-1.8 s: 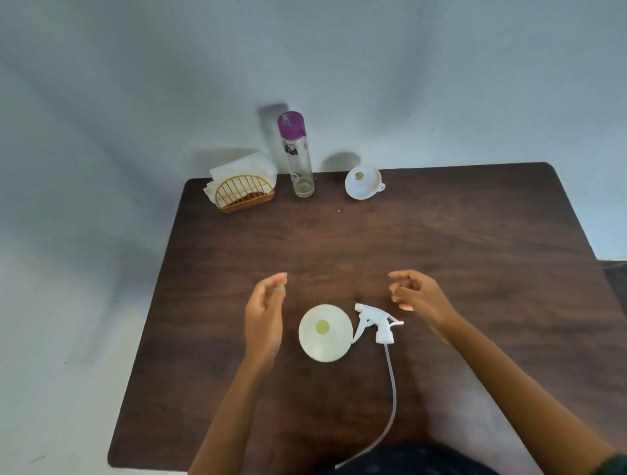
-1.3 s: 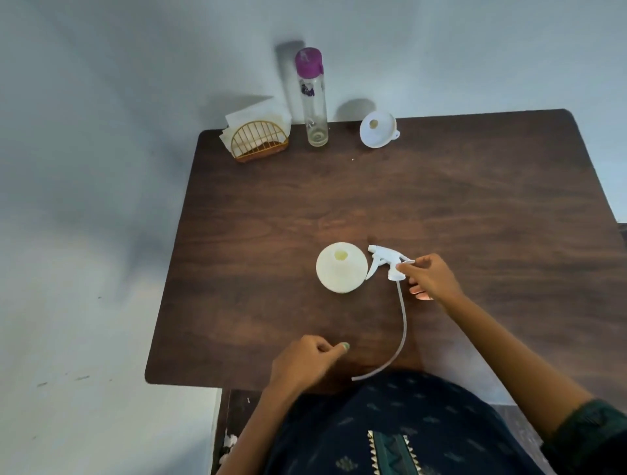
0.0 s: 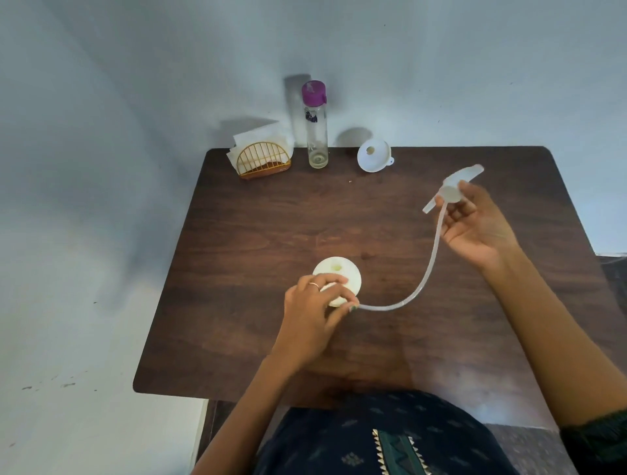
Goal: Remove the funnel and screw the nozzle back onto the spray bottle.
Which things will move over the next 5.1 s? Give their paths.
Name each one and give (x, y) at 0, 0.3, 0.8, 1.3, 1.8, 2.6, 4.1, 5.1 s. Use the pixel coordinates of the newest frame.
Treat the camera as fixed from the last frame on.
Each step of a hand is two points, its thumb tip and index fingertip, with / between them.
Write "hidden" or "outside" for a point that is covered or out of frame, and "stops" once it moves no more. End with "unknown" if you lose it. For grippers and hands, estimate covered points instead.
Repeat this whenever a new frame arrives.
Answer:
white trigger spray nozzle with tube: (456, 184) (473, 163) (476, 164) (412, 173) (347, 222) (342, 247) (342, 253) (344, 252)
translucent spray bottle: (337, 277) (341, 284) (341, 283) (340, 282) (340, 284) (340, 288) stops
left hand: (353, 300)/(356, 301) (344, 266)/(354, 264) (340, 269)/(351, 256) (343, 273)/(344, 254) (344, 271)/(337, 254) (341, 270)/(337, 254) (335, 280)/(328, 265) (337, 280)/(328, 266)
right hand: (458, 182)/(449, 187) (472, 158)/(463, 165) (455, 159)/(461, 167) (389, 184)/(404, 183) (338, 244)/(345, 227) (333, 268)/(340, 250) (329, 274)/(340, 259) (330, 273)/(343, 256)

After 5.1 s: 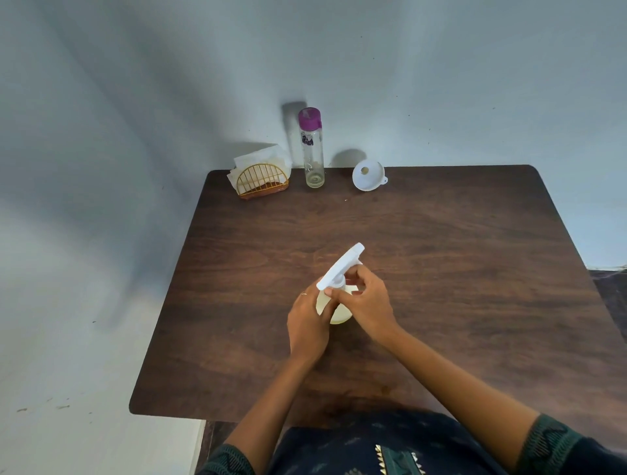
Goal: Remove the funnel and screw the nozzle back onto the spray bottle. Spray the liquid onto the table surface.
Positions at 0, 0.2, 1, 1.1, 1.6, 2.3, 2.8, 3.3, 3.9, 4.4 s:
white trigger spray nozzle with tube: (340, 267) (338, 268) (339, 269) (339, 269) (339, 271) (341, 269) (366, 282) (339, 277) (341, 288) (365, 297)
translucent spray bottle: (336, 307) (334, 307) (335, 306) (334, 306) (334, 305) (335, 300) (348, 316) (331, 336) (386, 356) (431, 356)
left hand: (334, 295)/(325, 281) (331, 298)/(325, 282) (330, 295)/(324, 282) (330, 295)/(324, 283) (332, 293)/(327, 282) (342, 293)/(328, 283) (363, 321)/(352, 306) (366, 366)/(329, 307) (419, 365)/(366, 331) (452, 348)/(404, 335)
right hand: (327, 287)/(339, 271) (321, 293)/(340, 267) (327, 288)/(338, 272) (327, 288)/(340, 271) (327, 287)/(337, 274) (336, 297)/(361, 274) (346, 276)/(354, 260) (330, 267)/(318, 266) (329, 265)/(324, 289) (344, 266)/(338, 290)

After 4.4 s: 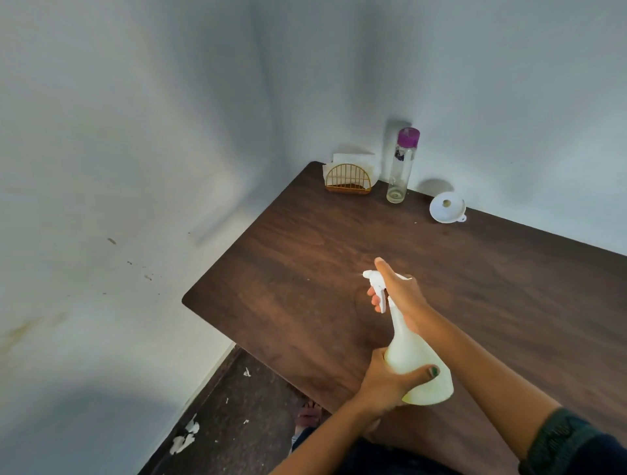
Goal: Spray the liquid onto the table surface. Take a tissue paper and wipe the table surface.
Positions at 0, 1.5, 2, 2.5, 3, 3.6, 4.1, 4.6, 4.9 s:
white trigger spray nozzle with tube: (380, 283) (409, 259) (443, 204) (518, 177) (520, 174) stops
translucent spray bottle: (418, 364) (408, 321) (425, 255) (492, 219) (494, 213) stops
left hand: (445, 373)/(410, 353) (442, 343)/(389, 300) (435, 265)/(409, 231) (499, 238)/(476, 211) (505, 235)/(478, 207) (394, 234)/(400, 223) (345, 163)/(348, 157) (345, 166)/(347, 161) (345, 166)/(341, 159)
right hand: (377, 259)/(364, 278) (402, 284)/(419, 272) (432, 219)/(446, 212) (509, 193)/(512, 190) (509, 190)/(518, 188) (409, 211)/(409, 204) (363, 159)/(363, 155) (365, 164)/(364, 166) (356, 149)/(355, 151)

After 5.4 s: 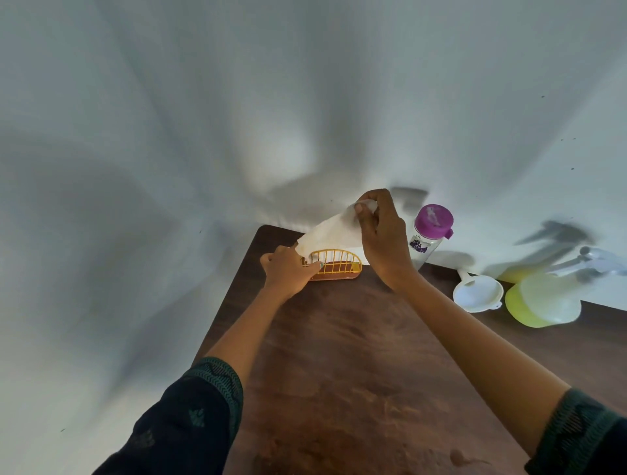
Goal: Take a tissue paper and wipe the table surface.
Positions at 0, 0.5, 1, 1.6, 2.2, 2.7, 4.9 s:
white tissue paper: (335, 236) (340, 217) (353, 279) outside outside outside outside
left hand: (315, 254)/(298, 253) (317, 250)/(308, 247) (282, 283)/(319, 273) outside outside outside outside
right hand: (362, 204)/(360, 203) (371, 190)/(371, 188) (395, 243)/(393, 240) outside/(440, 474) outside outside outside

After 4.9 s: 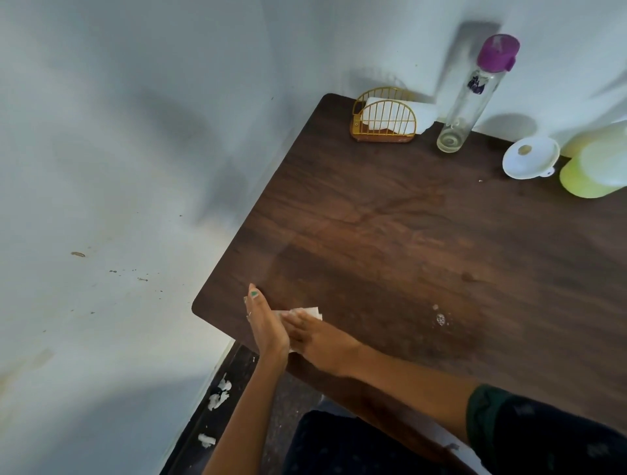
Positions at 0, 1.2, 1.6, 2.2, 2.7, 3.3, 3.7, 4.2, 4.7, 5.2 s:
white tissue paper: (302, 319) (462, 208) (359, 329) (360, 350) (488, 238) (540, 241) (418, 370) (473, 309) (594, 282) (410, 332)
left hand: (255, 286)/(254, 284) (285, 292)/(263, 286) (300, 298)/(274, 290) (335, 303)/(301, 282) (353, 311)/(320, 289) (369, 316)/(331, 290) (381, 314)/(341, 287) (390, 316)/(351, 289) stops
right hand: (300, 340)/(282, 327) (452, 234)/(452, 213) (367, 335)/(346, 322) (370, 360)/(345, 344) (479, 258)/(465, 251) (544, 274)/(532, 243) (437, 389)/(409, 373) (463, 329)/(454, 314) (590, 315)/(574, 283) (410, 348)/(386, 317)

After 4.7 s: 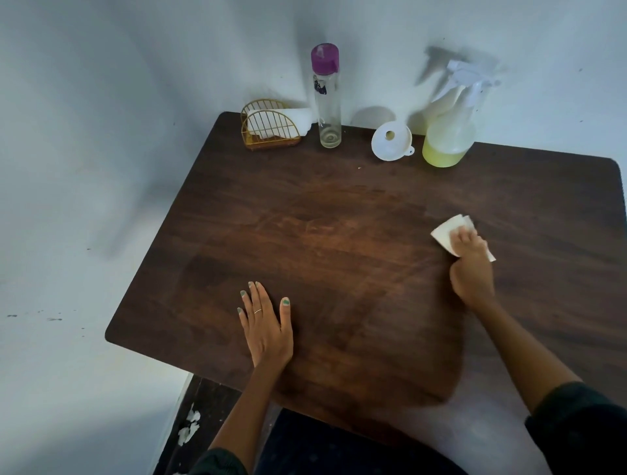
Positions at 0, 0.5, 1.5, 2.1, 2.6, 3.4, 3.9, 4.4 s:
white tissue paper: (458, 236) (306, 313) (345, 300) (349, 296) (340, 281) (326, 190) (220, 244) (216, 287)
left hand: (282, 300)/(253, 283) (278, 300)/(253, 283) (333, 299)/(342, 285) (337, 281)/(353, 289) (341, 286)/(334, 273) (183, 286)/(180, 282) (157, 284)/(154, 285) (165, 286)/(163, 287)
right hand: (459, 265)/(447, 241) (309, 328)/(282, 304) (347, 298)/(346, 295) (356, 281)/(357, 280) (345, 277)/(343, 269) (300, 197)/(321, 184) (216, 266)/(214, 244) (205, 319)/(210, 294)

